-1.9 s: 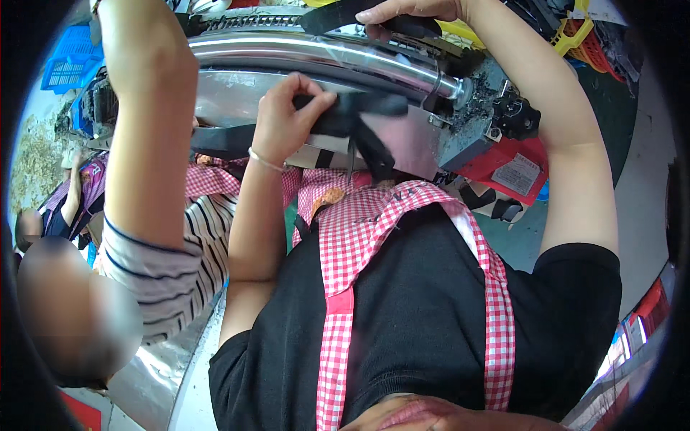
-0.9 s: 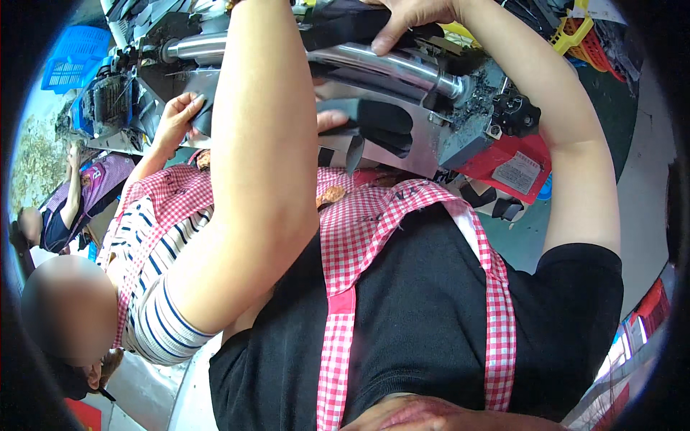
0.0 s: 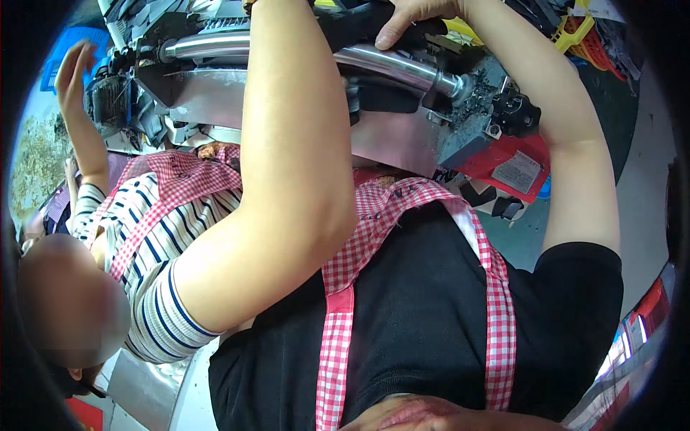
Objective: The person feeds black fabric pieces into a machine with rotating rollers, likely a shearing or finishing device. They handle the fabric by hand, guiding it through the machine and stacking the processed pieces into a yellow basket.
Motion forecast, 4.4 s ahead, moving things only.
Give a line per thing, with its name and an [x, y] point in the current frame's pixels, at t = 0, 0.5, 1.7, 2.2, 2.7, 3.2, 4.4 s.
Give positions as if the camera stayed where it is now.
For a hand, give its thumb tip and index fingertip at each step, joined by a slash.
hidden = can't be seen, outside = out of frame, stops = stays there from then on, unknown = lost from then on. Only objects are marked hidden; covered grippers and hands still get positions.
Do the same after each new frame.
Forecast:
bunch of black fabric strips: [377, 97] [340, 126] hidden hidden hidden hidden hidden
stack of black fabric strips: [361, 24] [358, 18] outside outside hidden hidden hidden
black fabric strip: hidden hidden hidden hidden [383, 166] [393, 136] [346, 142]
left hand: [336, 128]/[337, 100] [314, 123]/[299, 104] [286, 121]/[279, 113] [275, 127]/[271, 117] [301, 162]/[303, 159] [401, 161]/[398, 152] [350, 147]/[356, 141]
right hand: [380, 51]/[363, 25] [380, 47]/[360, 12] outside outside [637, 115]/[623, 74] [440, 162]/[449, 155] [416, 147]/[416, 137]

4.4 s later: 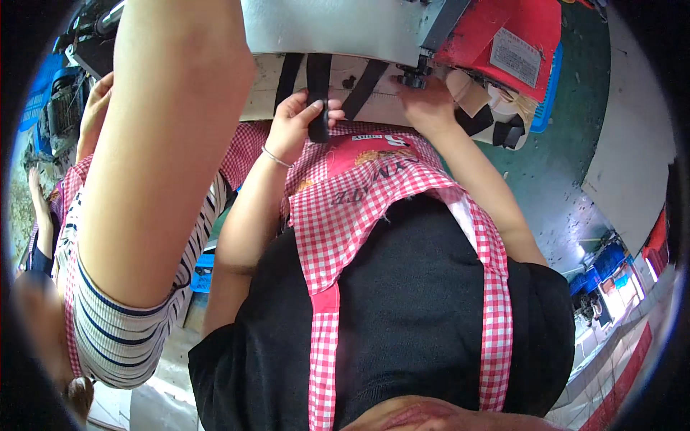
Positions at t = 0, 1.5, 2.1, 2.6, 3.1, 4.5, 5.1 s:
black fabric strip: [318, 95] outside hidden hidden hidden hidden hidden
black fabric strip: [364, 88] [312, 42] [304, 54] [292, 33] hidden hidden hidden
left hand: [322, 101]/[328, 94] [269, 53]/[274, 56] [294, 60]/[315, 72] [293, 31]/[310, 42] [295, 78]/[303, 74] [148, 65]/outside [424, 210]/[442, 176]
right hand: [396, 94]/[394, 83] outside outside outside outside [266, 205]/[213, 74] unknown

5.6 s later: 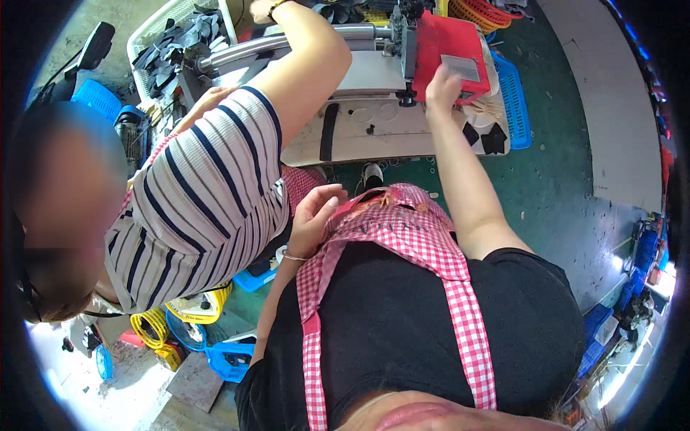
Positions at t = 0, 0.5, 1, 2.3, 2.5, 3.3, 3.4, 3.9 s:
left hand: [335, 200]/[340, 188] [343, 209]/[349, 197] [354, 200]/[360, 190] [477, 33]/[472, 30] [452, 53]/[457, 52] [367, 128]/[358, 94] [344, 117]/[335, 91] [299, 79]/[295, 70]
right hand: [437, 53]/[434, 62] [426, 79]/[411, 83] [417, 89]/[425, 85] [478, 65]/[489, 43] [482, 54]/[487, 32] [286, 28]/[282, 2] [268, 37]/[268, 13] [277, 40]/[291, 19]

